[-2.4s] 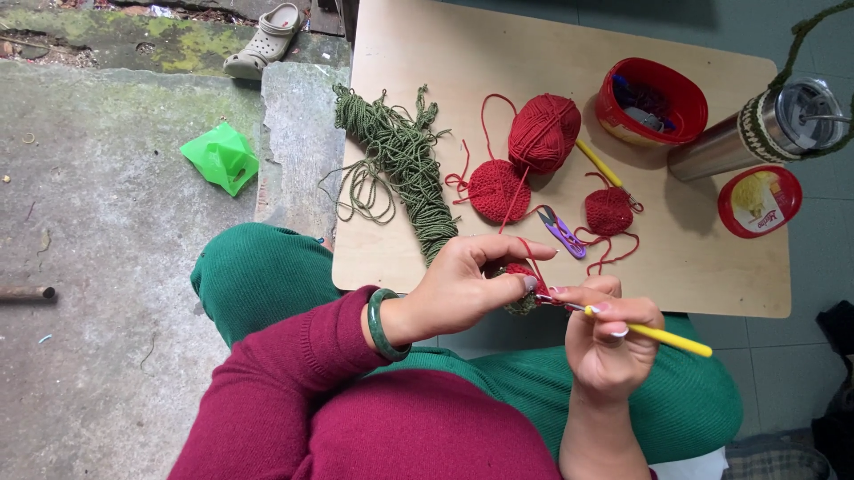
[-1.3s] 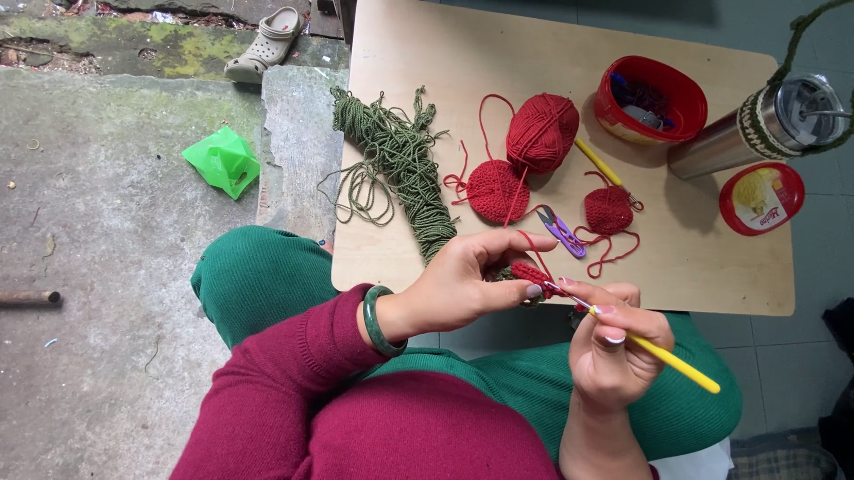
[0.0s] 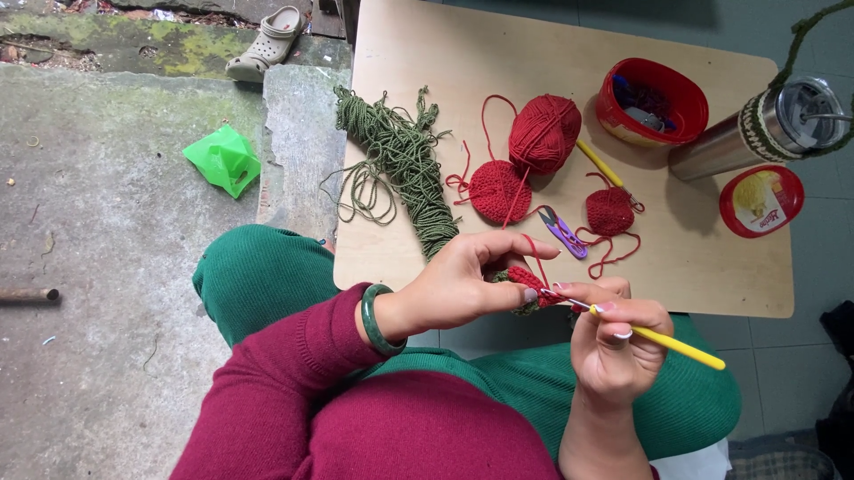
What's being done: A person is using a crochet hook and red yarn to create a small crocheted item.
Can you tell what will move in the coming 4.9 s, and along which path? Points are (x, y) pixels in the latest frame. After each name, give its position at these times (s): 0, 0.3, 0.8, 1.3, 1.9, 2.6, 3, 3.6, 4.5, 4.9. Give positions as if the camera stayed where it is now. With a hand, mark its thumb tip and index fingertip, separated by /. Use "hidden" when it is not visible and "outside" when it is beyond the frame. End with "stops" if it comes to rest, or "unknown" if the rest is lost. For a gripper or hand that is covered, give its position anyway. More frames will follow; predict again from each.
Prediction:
yellow-handled crochet hook: (635, 329) (635, 340) (628, 343) (634, 347) (633, 343) (638, 333) (634, 339) (612, 343) (603, 355) (625, 325)
left hand: (533, 293)/(548, 259) (535, 295)/(550, 254) (529, 291)/(553, 249) (528, 288)/(555, 258) (530, 280)/(553, 251) (531, 278)/(552, 250) (529, 284)/(550, 253) (533, 281)/(550, 246) (531, 294)/(557, 237) (514, 284)/(555, 245)
right hand: (611, 327)/(605, 316) (601, 330)/(595, 316) (588, 327)/(588, 320) (596, 333)/(585, 327) (597, 329)/(594, 318) (606, 327)/(600, 314) (593, 325)/(591, 317) (571, 317)/(567, 308) (575, 320)/(567, 327) (605, 322)/(598, 311)

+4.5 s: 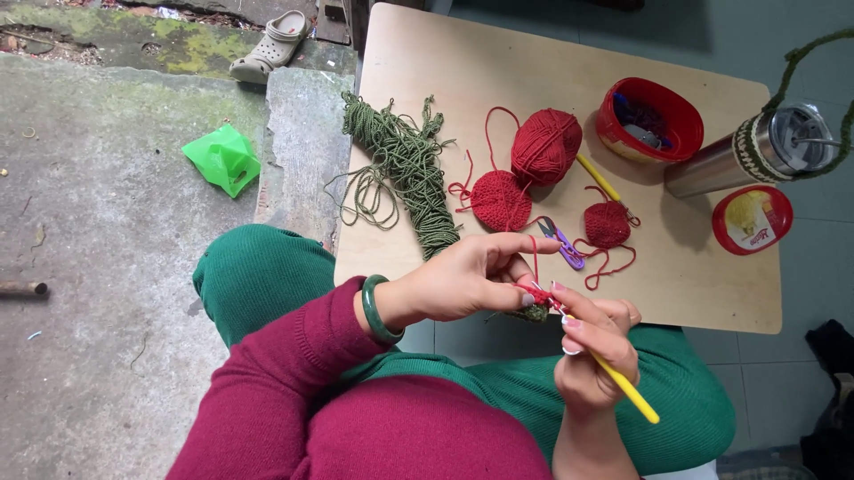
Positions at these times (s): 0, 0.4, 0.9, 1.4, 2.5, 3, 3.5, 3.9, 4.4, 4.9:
yellow-handled crochet hook: (603, 363) (625, 334) (614, 342) (578, 363) (617, 323) (591, 353) (625, 316) (636, 337) (630, 345) (627, 355)
small red and green crochet piece: (531, 299) (523, 291) (538, 299) (545, 315) (533, 305) (554, 314) (543, 316) (532, 315) (527, 297) (530, 291)
left hand: (533, 301)/(560, 247) (517, 291)/(558, 254) (543, 316)/(566, 270) (556, 330)/(569, 265) (543, 318)/(572, 276) (548, 305)/(563, 295) (538, 302)/(556, 288) (532, 299)/(547, 294) (533, 292)/(553, 276) (536, 292)/(553, 270)
right hand: (576, 327)/(569, 335) (606, 330)/(598, 319) (589, 333)/(593, 326) (569, 342)/(563, 349) (610, 323)/(602, 316) (583, 321)/(572, 326) (626, 316)/(608, 313) (612, 338)/(604, 326) (600, 335)/(594, 327) (593, 338)/(591, 328)

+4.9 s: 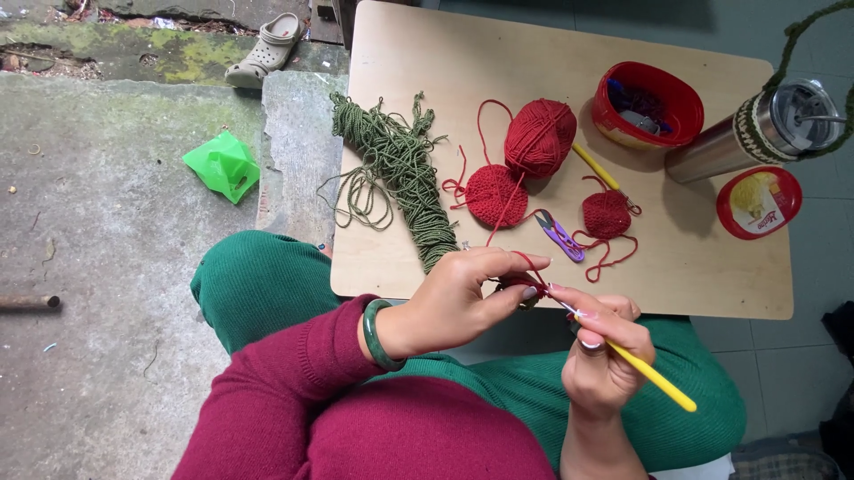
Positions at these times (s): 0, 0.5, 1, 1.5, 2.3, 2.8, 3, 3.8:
yellow-handled crochet hook: (621, 349) (563, 344) (608, 322) (608, 331) (610, 344) (606, 309) (597, 315) (601, 349)
small red and green crochet piece: (522, 287) (535, 293) (507, 268) (525, 296) (517, 292) (523, 294) (536, 302) (559, 319)
left hand: (528, 288)/(544, 264) (539, 301)/(549, 244) (510, 273)/(545, 232) (533, 313)/(563, 268) (521, 307)/(553, 257) (538, 312)/(560, 260) (541, 319)/(558, 259) (545, 325)/(561, 263)
right hand: (586, 332)/(584, 322) (573, 315)/(549, 316) (589, 314)/(580, 305) (582, 325)/(586, 315) (587, 337)/(586, 332) (602, 308)/(592, 300) (585, 315)/(581, 303) (593, 336)/(590, 341)

